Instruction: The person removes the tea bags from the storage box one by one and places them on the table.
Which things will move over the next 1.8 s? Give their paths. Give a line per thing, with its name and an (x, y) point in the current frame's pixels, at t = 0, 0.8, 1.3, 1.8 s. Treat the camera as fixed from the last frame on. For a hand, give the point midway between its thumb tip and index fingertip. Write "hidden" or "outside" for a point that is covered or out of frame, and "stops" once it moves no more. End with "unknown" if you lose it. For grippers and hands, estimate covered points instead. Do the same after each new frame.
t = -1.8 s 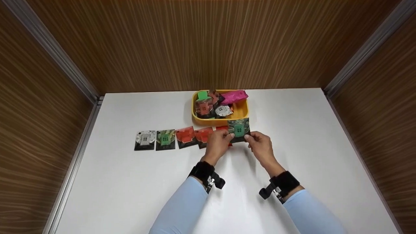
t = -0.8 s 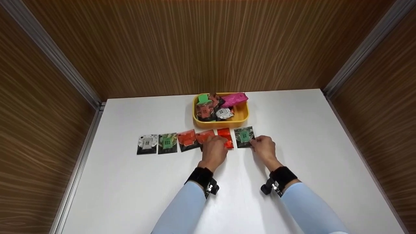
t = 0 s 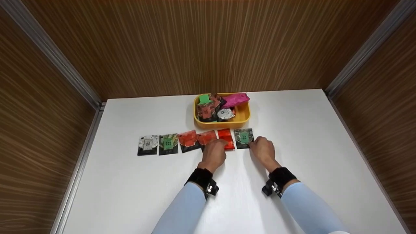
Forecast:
left hand: (228, 146) (226, 144) (218, 130) (211, 111)
right hand: (256, 144) (256, 144) (251, 122) (221, 112)

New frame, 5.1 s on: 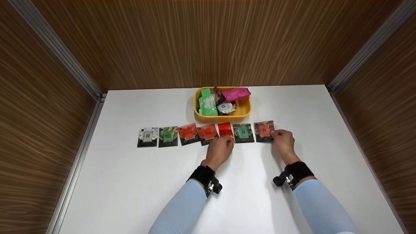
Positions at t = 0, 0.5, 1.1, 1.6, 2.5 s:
left hand: (236, 140) (236, 141) (236, 142) (228, 136) (213, 108)
right hand: (276, 131) (274, 132) (276, 133) (271, 125) (221, 107)

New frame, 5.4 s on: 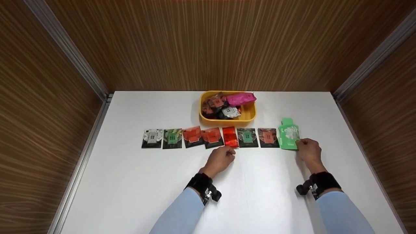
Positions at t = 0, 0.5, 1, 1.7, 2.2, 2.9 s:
left hand: (238, 154) (237, 154) (237, 154) (236, 150) (230, 121) (232, 114)
right hand: (302, 140) (303, 140) (302, 142) (291, 129) (255, 114) (260, 96)

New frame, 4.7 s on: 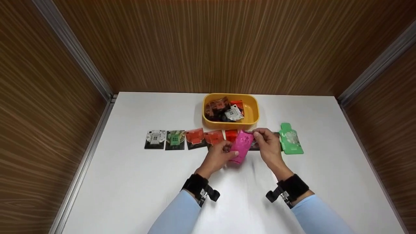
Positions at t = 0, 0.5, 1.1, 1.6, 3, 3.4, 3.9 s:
pink tea packet: (241, 147) (238, 155) (232, 161) (234, 159) (308, 142) (305, 136) (305, 136)
left hand: (240, 148) (239, 158) (234, 159) (234, 158) (231, 164) (232, 157) (230, 120)
right hand: (257, 131) (245, 157) (241, 162) (242, 161) (323, 147) (309, 131) (251, 113)

